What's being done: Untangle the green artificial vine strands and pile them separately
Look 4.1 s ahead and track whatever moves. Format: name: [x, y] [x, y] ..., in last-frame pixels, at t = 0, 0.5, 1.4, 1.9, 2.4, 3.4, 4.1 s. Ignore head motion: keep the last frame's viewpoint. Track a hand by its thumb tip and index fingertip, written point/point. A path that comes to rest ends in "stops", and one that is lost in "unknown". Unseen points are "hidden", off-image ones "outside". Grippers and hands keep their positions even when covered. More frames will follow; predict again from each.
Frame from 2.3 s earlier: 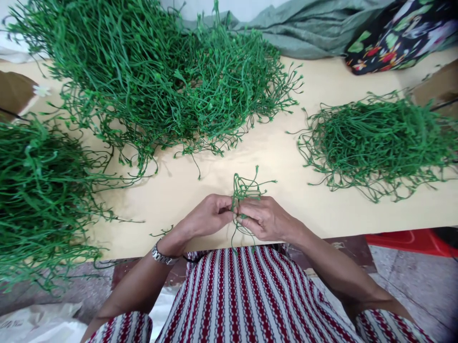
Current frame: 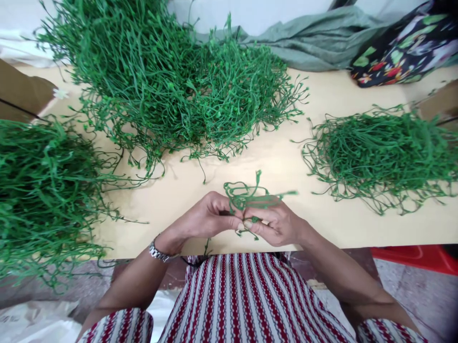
small bunch of green artificial vine strands: [245, 200] [236, 203] [236, 190] [235, 190] [229, 195] [232, 196] [237, 200]
left hand: [251, 228]/[243, 230] [248, 225]/[237, 225] [243, 203]/[244, 208] [248, 205]/[247, 207] [249, 216]/[243, 208] [241, 212]/[239, 215] [237, 221]/[235, 227]
right hand: [244, 224]/[249, 228] [252, 224]/[257, 229] [240, 211]/[239, 213] [243, 215]/[242, 214] [244, 211]/[243, 209] [240, 218]/[243, 213] [252, 223]/[254, 228]

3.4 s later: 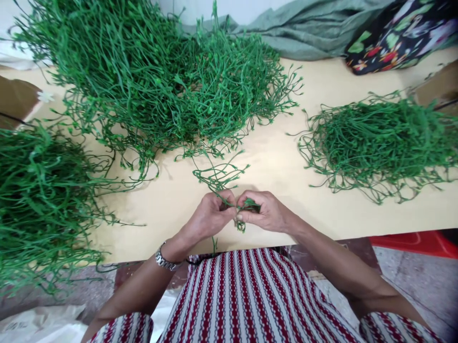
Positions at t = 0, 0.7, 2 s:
small bunch of green artificial vine strands: [228, 193] [233, 197] [219, 188]
left hand: [238, 210]/[235, 212] [233, 219]/[232, 225] [234, 193]/[230, 197]
right hand: [237, 216]/[240, 211] [249, 220]/[252, 225] [240, 207]/[239, 211]

